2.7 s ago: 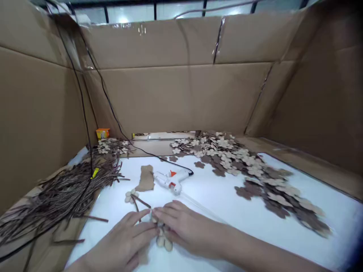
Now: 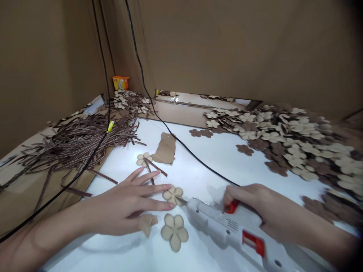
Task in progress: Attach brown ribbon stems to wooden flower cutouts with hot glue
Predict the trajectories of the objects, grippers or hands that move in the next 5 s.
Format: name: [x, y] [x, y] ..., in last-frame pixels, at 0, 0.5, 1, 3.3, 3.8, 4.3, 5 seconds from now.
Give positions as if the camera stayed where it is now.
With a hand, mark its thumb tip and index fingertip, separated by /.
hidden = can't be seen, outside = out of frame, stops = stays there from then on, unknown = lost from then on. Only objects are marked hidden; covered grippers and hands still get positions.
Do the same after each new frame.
white hot glue gun: [235, 230] [244, 245] [258, 267] [249, 190] [242, 184] [235, 184] [245, 189]
left hand: [152, 220]/[174, 206] [150, 218]/[175, 209] [144, 263]/[170, 254] [148, 262]/[174, 255] [135, 185]/[150, 180] [95, 150]/[94, 149] [85, 123]/[85, 116]

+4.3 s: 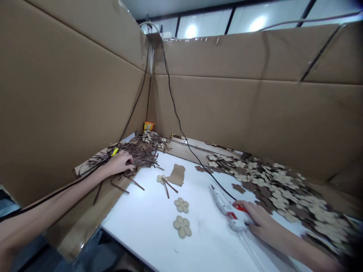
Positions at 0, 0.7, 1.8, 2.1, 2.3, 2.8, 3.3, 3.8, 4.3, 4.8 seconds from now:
white hot glue gun: [231, 214] [230, 203] stops
bunch of brown ribbon strips: hidden [134, 149] [184, 203] [189, 206] [187, 210] [188, 214] [186, 218] [187, 221] [190, 221] [183, 216]
left hand: [134, 165]/[133, 164] [143, 148]/[140, 144] [182, 206]/[182, 196] [182, 208]/[183, 197] [185, 207]/[183, 196] [188, 217]/[187, 203] [179, 225]/[188, 218] [179, 229]/[186, 226] [192, 228]/[185, 225] [195, 221]/[184, 219]
right hand: [253, 225]/[234, 207] [253, 203]/[238, 190] [193, 204]/[186, 204] [194, 204]/[182, 197] [190, 208]/[178, 205] [192, 206]/[184, 210] [197, 212]/[199, 223] [207, 217]/[208, 224] [211, 218]/[213, 225] [208, 208]/[202, 193]

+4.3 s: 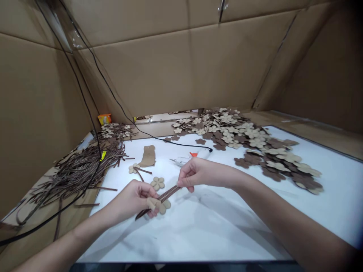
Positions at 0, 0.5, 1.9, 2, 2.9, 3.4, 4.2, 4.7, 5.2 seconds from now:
bunch of brown ribbon strips: [161, 199] [153, 199] [151, 194] [151, 193] [162, 202] [156, 197] [148, 207] [152, 198] [158, 204]
left hand: [163, 206]/[157, 206] [164, 197]/[156, 200] [155, 184]/[153, 187] [154, 186]/[154, 189] [158, 209]/[157, 180] [157, 201]/[154, 176] [156, 192]/[152, 181] [152, 192]/[150, 174] [159, 198]/[156, 177]
right hand: [176, 187]/[181, 190] [172, 179]/[165, 167] [156, 187]/[153, 201] [156, 187]/[155, 200] [157, 197]/[156, 195] [163, 192]/[165, 200] [162, 206]/[154, 198] [164, 172]/[161, 180] [156, 194]/[156, 195]

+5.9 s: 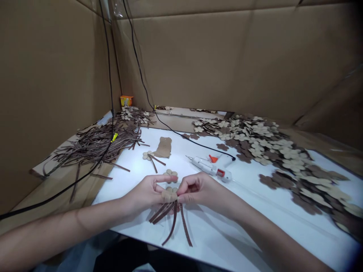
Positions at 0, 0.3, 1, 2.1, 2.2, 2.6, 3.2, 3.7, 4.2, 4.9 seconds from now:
bunch of brown ribbon strips: [174, 208] [173, 202] [170, 196] [177, 199] [176, 195] [175, 197] [177, 201] [176, 202] [179, 201] [177, 203]
left hand: [181, 196]/[177, 178] [180, 190]/[178, 175] [175, 189]/[171, 188] [181, 190]/[174, 190] [173, 174]/[175, 186] [175, 179]/[178, 192] [177, 192]/[177, 203] [179, 194]/[178, 205] [179, 197]/[178, 207] [180, 193]/[174, 199]
right hand: [175, 199]/[180, 200] [178, 191]/[180, 196] [176, 185]/[176, 189] [181, 187]/[178, 192] [181, 185]/[179, 191] [180, 183]/[178, 193] [180, 184]/[180, 191] [177, 181]/[179, 189] [178, 178]/[180, 191] [177, 182]/[176, 191]

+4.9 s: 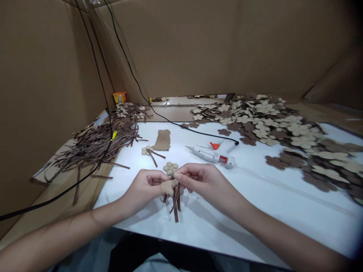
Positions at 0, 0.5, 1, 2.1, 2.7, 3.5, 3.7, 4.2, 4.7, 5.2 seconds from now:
bunch of brown ribbon strips: [176, 196] [177, 195] [178, 195] [181, 193] [179, 191] [180, 194] [182, 200] [179, 203] [176, 197] [177, 199]
left hand: [178, 185]/[174, 192] [179, 188]/[178, 195] [178, 196]/[180, 199] [182, 187]/[177, 191] [179, 184]/[179, 185] [177, 181]/[177, 185] [181, 188]/[181, 191] [184, 197]/[184, 198] [182, 197]/[180, 196] [179, 201]/[181, 197]
right hand: [174, 174]/[174, 184] [176, 174]/[178, 185] [178, 173]/[178, 185] [179, 175]/[178, 185] [179, 178]/[177, 185] [180, 174]/[171, 168] [178, 174]/[170, 173] [178, 180]/[169, 175] [176, 177]/[179, 184] [179, 176]/[179, 185]

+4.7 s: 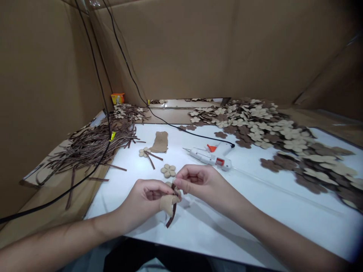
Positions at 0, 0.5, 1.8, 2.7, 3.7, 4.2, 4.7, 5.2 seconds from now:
bunch of brown ribbon strips: [174, 200] [174, 202] [175, 201] [180, 195] [191, 212] [176, 205] [174, 204] [173, 201]
left hand: [180, 200]/[178, 199] [177, 204]/[179, 199] [178, 204]/[180, 203] [177, 201]/[181, 196] [163, 203]/[168, 207] [154, 206]/[166, 216] [157, 213]/[169, 221] [160, 210]/[167, 219]
right hand: [174, 180]/[176, 186] [177, 178]/[176, 188] [175, 189]/[175, 190] [176, 183]/[175, 189] [184, 202]/[184, 202] [178, 197]/[181, 185] [175, 194]/[179, 186] [175, 193]/[177, 190]

